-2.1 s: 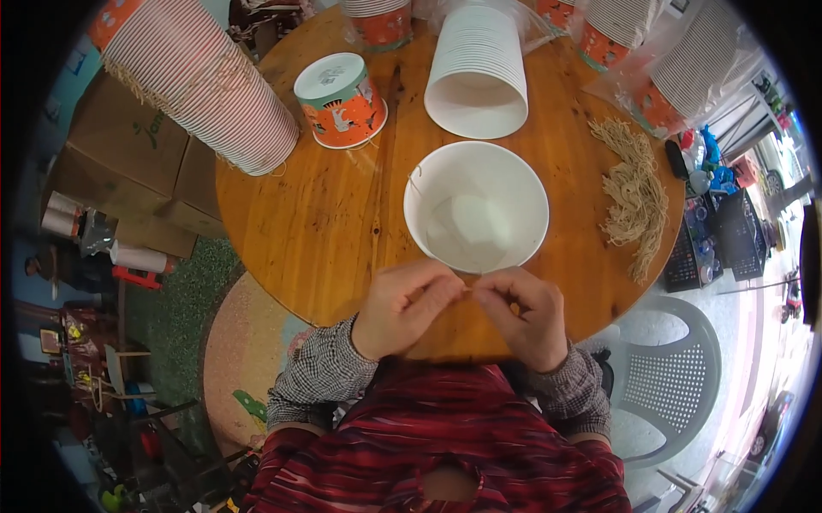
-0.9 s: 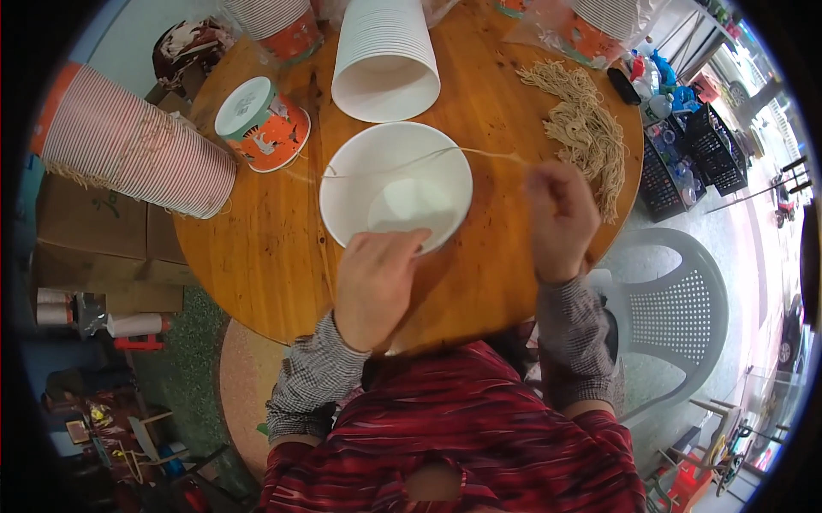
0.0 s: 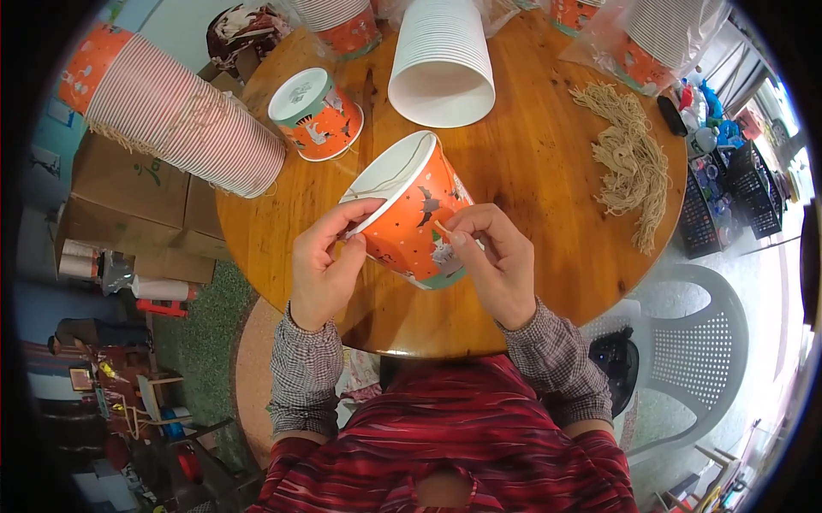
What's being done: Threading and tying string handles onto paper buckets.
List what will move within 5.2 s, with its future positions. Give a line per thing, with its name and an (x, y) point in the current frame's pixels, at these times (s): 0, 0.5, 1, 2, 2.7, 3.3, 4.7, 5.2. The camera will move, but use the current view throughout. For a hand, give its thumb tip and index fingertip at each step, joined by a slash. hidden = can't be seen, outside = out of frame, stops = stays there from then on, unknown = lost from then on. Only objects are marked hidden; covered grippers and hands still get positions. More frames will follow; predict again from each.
orange paper bucket with white interior: (411, 212) (410, 227) (407, 232) (407, 251) (410, 245) (404, 244) (413, 174) (429, 184)
piece of tan twine: (421, 144) (427, 162) (427, 167) (446, 204) (453, 209) (455, 239) (397, 181) (441, 214)
left hand: (362, 233)/(379, 202) (355, 237)/(374, 219) (361, 262)/(382, 237) (438, 300)/(451, 278) (455, 294)/(463, 286) (450, 289)/(456, 283) (441, 222)/(445, 212) (439, 209)/(440, 211)
right hand: (458, 236)/(460, 232) (462, 219)/(461, 218) (464, 226)/(464, 228) (469, 303)/(474, 293) (471, 300)/(475, 289) (509, 265)/(509, 256) (440, 224)/(443, 214) (471, 231)/(469, 222)

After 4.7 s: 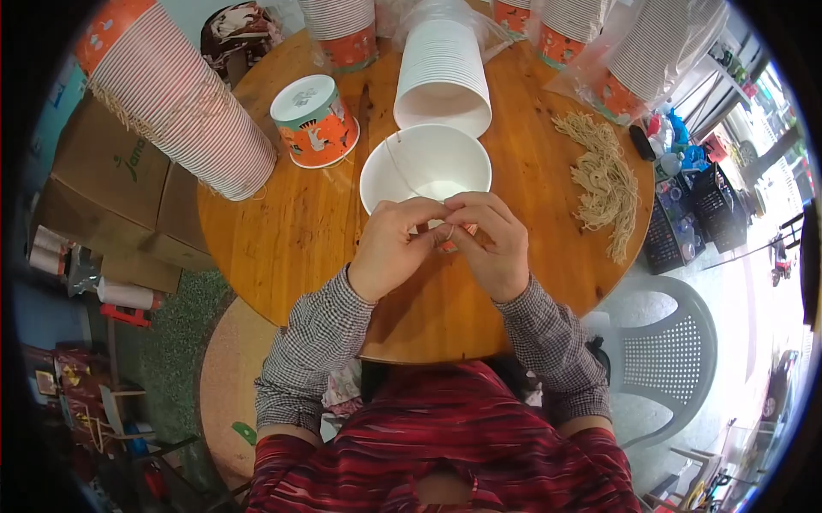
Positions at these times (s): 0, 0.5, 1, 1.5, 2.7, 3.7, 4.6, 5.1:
orange paper bucket with white interior: (426, 182) (440, 193) (456, 199) (456, 194) (462, 210) (484, 201) (492, 205) (481, 204)
piece of tan twine: (411, 187) (450, 220) (468, 197) (460, 207) (469, 226) (487, 209) (502, 214) (488, 211)
left hand: (450, 228)/(452, 219) (450, 215)/(450, 218) (470, 241)/(471, 238) (487, 242)/(485, 245) (468, 265)/(472, 261) (461, 234)/(464, 234) (473, 249)/(476, 243) (450, 250)/(456, 254)
right hand: (449, 229)/(453, 219) (475, 237)/(473, 229) (489, 230)/(486, 220) (510, 230)/(508, 216) (489, 288)/(488, 275) (479, 254)/(484, 245) (488, 257)/(494, 248) (473, 253)/(475, 244)

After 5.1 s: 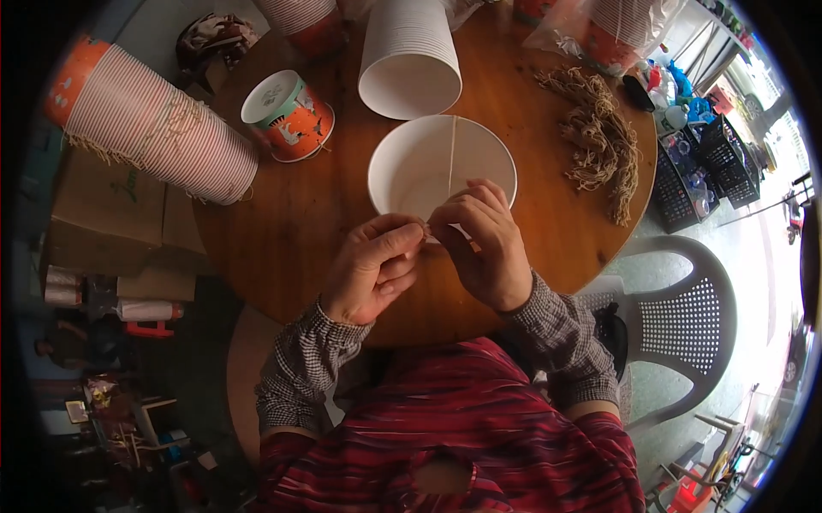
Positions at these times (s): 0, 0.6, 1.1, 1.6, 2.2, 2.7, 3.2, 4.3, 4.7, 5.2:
orange paper bucket with white interior: (442, 177) (426, 182) (422, 182) (414, 179) (417, 177) (419, 177) (417, 171) (421, 175) stops
piece of tan twine: (451, 183) (432, 195) (432, 194) (426, 187) (434, 186) (432, 188) (431, 182) (430, 192) (433, 184) (438, 191)
left hand: (414, 230)/(421, 234) (407, 232)/(424, 233) (412, 231)/(418, 234) (397, 225)/(418, 230) (412, 223)/(434, 218) (433, 234)/(435, 222) (424, 232)/(423, 217) (407, 212)/(425, 217) (417, 221)/(428, 217) (424, 219)/(435, 218)
right hand: (441, 230)/(439, 221) (438, 237)/(438, 221) (438, 239)/(436, 222) (438, 222)/(439, 204) (444, 230)/(442, 218) (444, 231)/(449, 221) (442, 224)/(444, 217) (456, 235)/(450, 210) (446, 242)/(431, 214) (452, 229)/(452, 214)

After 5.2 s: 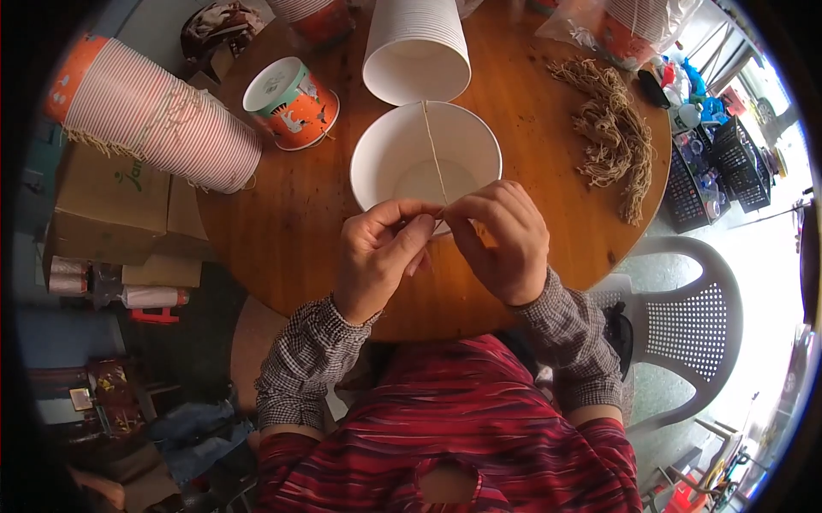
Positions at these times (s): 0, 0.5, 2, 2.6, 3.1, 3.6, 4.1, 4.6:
orange paper bucket with white interior: (426, 164) (426, 164) (433, 165) (436, 171) (434, 169) (435, 176) (435, 177) (439, 186)
piece of tan twine: (442, 183) (435, 171) (446, 166) (448, 169) (452, 166) (448, 191) (440, 190) (442, 203)
left hand: (426, 213)/(438, 212) (410, 213)/(423, 211) (436, 208)/(437, 197) (403, 204)/(416, 181) (443, 224)/(449, 208) (439, 220)/(456, 230) (417, 206)/(438, 227) (430, 220)/(447, 249)
right hand: (456, 223)/(455, 209) (445, 219)/(431, 197) (451, 207)/(453, 197) (453, 200)/(454, 194) (451, 212)/(456, 205) (479, 200)/(480, 180) (461, 226)/(448, 207) (475, 198)/(453, 184)

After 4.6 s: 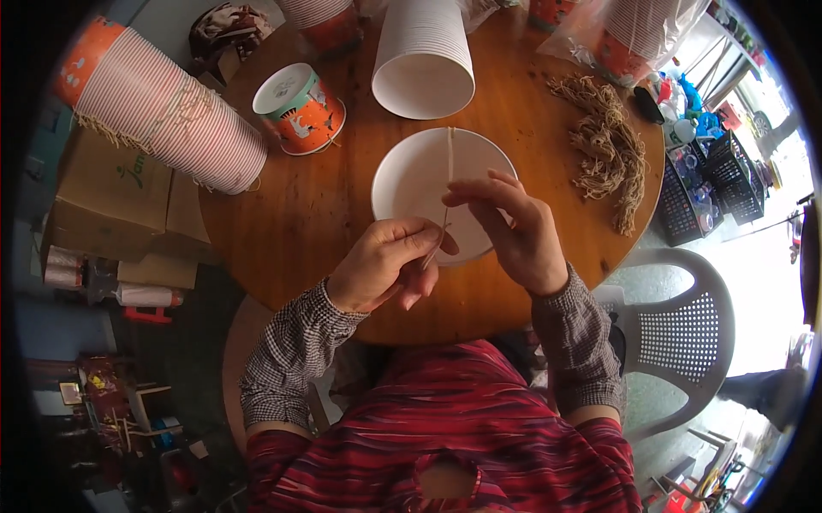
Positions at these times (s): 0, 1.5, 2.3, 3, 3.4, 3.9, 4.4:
piece of tan twine: (447, 209) (445, 188) (440, 206) (457, 201) (455, 192) (438, 146) (445, 184)
left hand: (435, 225)/(450, 252) (440, 238)/(443, 241) (439, 240)/(444, 250) (443, 244)/(449, 242) (447, 238)/(457, 245) (445, 229)/(457, 230) (449, 234)/(460, 236)
right hand: (478, 206)/(458, 191) (448, 224)/(447, 199) (457, 222)/(463, 214) (449, 236)/(472, 235) (446, 229)/(467, 228) (446, 221)/(468, 220) (449, 225)/(471, 225)

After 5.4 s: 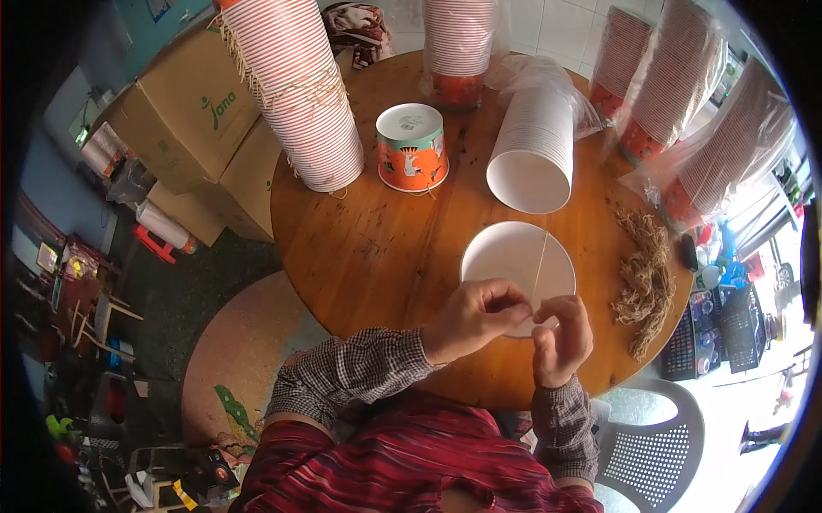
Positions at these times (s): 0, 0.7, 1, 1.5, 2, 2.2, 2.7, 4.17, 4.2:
piece of tan twine: (536, 282) (534, 282) (543, 283) (531, 293) (528, 264) (510, 266) stops
left hand: (527, 309)/(531, 308) (525, 312)/(530, 306) (503, 351)/(522, 337) (514, 434)/(516, 426) (540, 432)/(537, 428) (548, 441)/(542, 440) (502, 424)/(510, 426) (541, 434)/(546, 435) (541, 434)/(546, 434)
right hand: (529, 316)/(543, 311) (535, 311)/(541, 308) (563, 314)/(561, 310) (563, 303)/(557, 299) (549, 275)/(549, 271) (540, 274)/(540, 273) (546, 277)/(548, 275) (539, 275)/(541, 273) (539, 275)/(541, 273)

